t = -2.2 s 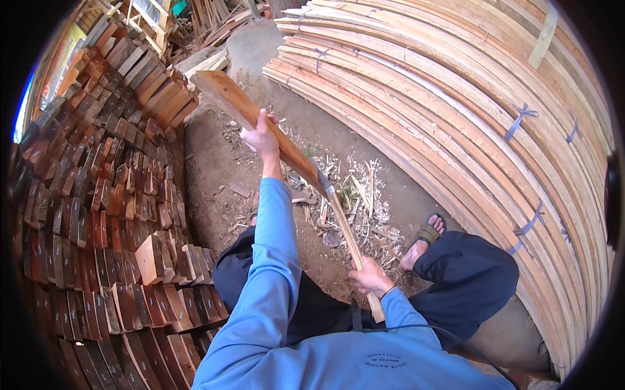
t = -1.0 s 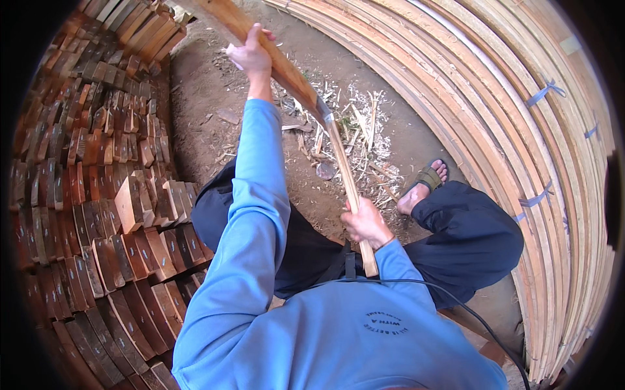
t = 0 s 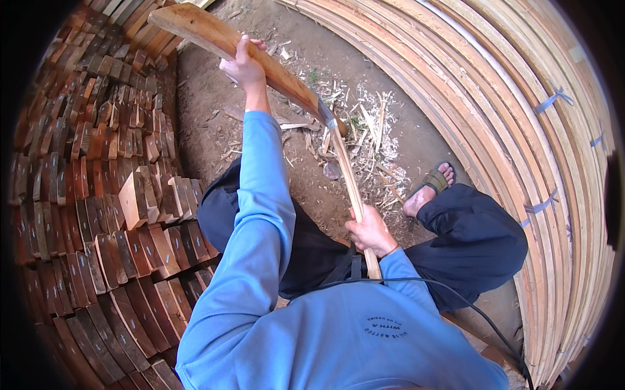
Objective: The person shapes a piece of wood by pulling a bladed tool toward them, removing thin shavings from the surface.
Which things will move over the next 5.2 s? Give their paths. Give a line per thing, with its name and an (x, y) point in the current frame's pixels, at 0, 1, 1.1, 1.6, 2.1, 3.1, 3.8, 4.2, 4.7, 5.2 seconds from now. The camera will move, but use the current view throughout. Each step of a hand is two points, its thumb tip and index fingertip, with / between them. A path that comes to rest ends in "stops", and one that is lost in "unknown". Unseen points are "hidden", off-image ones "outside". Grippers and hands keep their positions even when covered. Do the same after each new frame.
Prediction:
tapered brown wooden plank: (264, 66) (272, 63) (269, 63) (290, 58) (282, 56) (277, 61) (296, 59) (306, 58) (296, 61) (277, 58)
left hand: (245, 36)/(250, 38) (251, 32)/(254, 34) (247, 30)/(251, 32) (277, 22)/(278, 26) (265, 17)/(267, 18) (259, 28)/(260, 29) (277, 22)/(281, 25) (292, 16)/(296, 20) (277, 23)/(280, 25) (259, 22)/(261, 23)
right hand: (348, 220)/(352, 212) (346, 211)/(352, 204) (346, 215)/(352, 208) (349, 208)/(354, 201) (350, 217)/(356, 209) (350, 223)/(355, 219) (351, 203)/(355, 195) (352, 210)/(357, 203) (350, 216)/(356, 210) (349, 226)/(354, 221)

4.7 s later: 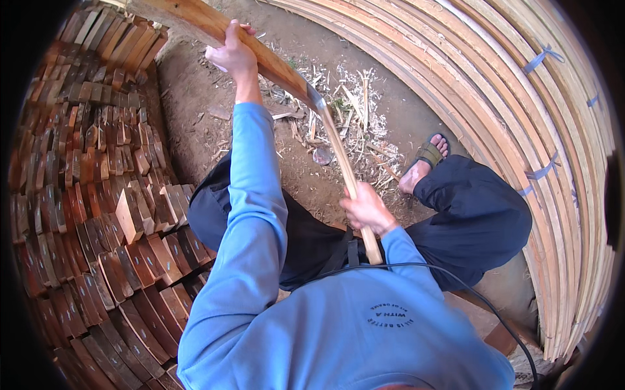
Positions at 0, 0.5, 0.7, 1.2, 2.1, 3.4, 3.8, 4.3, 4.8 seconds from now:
tapered brown wooden plank: (260, 56) (241, 55) (251, 47) (238, 58) (235, 61) (233, 67) (244, 56) (238, 59) (234, 62)
blade tool with long wooden handle: (345, 168) (341, 173) (334, 153) (338, 168) (342, 170) (337, 168) (339, 158) (337, 161) (345, 168)
left hand: (233, 22)/(237, 23) (217, 24)/(220, 25) (224, 19)/(229, 20) (212, 31)/(217, 33) (211, 32)/(216, 33) (207, 39)/(211, 40) (216, 26)/(222, 28) (222, 31)/(227, 32) (211, 36)/(215, 35)
right hand: (341, 202)/(345, 195) (341, 213)/(345, 207) (333, 191)/(338, 185) (339, 207)/(344, 200) (345, 211)/(350, 205) (338, 210)/(344, 204) (340, 195)/(345, 187) (334, 194)/(339, 186) (351, 208)/(356, 200)

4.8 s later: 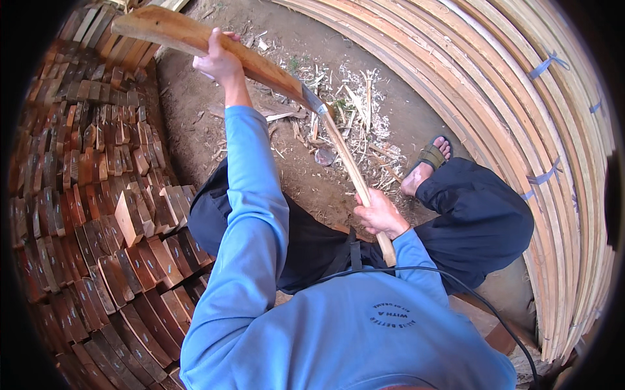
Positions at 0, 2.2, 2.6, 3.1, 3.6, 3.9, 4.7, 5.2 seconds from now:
tapered brown wooden plank: (241, 58) (284, 47) (283, 39) (283, 39) (283, 39) (283, 39) (268, 22) (238, 42)
blade tool with long wooden handle: (352, 169) (358, 163) (360, 157) (364, 154) (364, 153) (363, 152) (358, 159) (353, 165)
left hand: (217, 30)/(221, 30) (271, 3)/(268, 6) unknown
right hand: (357, 209)/(361, 202) (365, 171)/(361, 190) (370, 164)/(364, 184) (376, 163)/(369, 182) (375, 163)/(368, 181) (374, 163)/(366, 182) (367, 172)/(363, 192) (360, 179)/(360, 199)

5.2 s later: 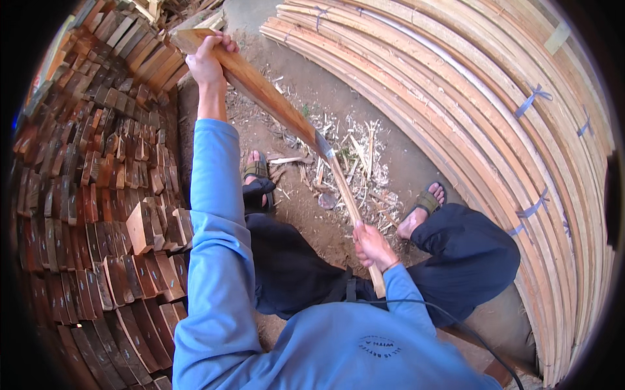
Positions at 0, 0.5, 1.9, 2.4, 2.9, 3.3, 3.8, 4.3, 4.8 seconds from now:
tapered brown wooden plank: (262, 92) (262, 91) (302, 96) (284, 102) (289, 94) (294, 89) (263, 83) (257, 84) (255, 95)
blade tool with long wooden handle: (352, 209) (345, 198) (374, 177) (359, 178) (363, 187) (362, 186) (352, 195) (354, 197) (348, 195)
left hand: (217, 37)/(219, 34) (221, 35)/(221, 36) outside (253, 12)/outside (260, 15)/(266, 6) (268, 24)/(261, 24) (225, 39)/(225, 38) (214, 42)/(214, 42) (210, 51)/(213, 51)
right hand: (357, 221)/(356, 239) (348, 212)/(348, 224) (376, 184)/(376, 200) (363, 188)/(363, 201) (365, 194)/(362, 206) (362, 198)/(363, 208) (353, 211)/(353, 221) (356, 216)/(358, 229) (353, 216)/(352, 226)

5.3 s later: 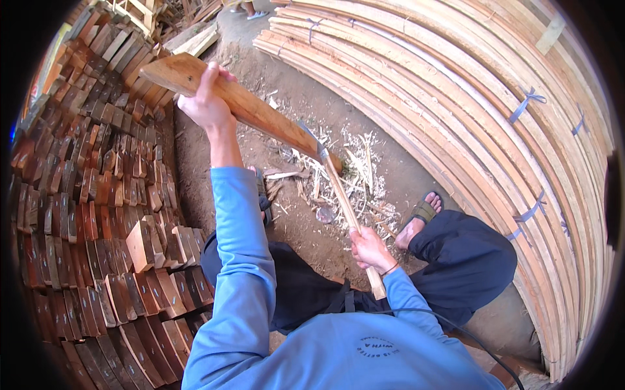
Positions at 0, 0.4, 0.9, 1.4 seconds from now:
tapered brown wooden plank: (250, 109) (266, 115) (254, 124) (272, 122)
blade tool with long wooden handle: (348, 211) (358, 218) (356, 222) (349, 213)
left hand: (213, 63)/(213, 65) (227, 65)/(230, 66) (210, 79)/(210, 77) (243, 83)/(241, 74)
right hand: (352, 229)/(351, 241) (364, 243)/(364, 254) (363, 244)/(362, 256) (353, 231)/(350, 243)

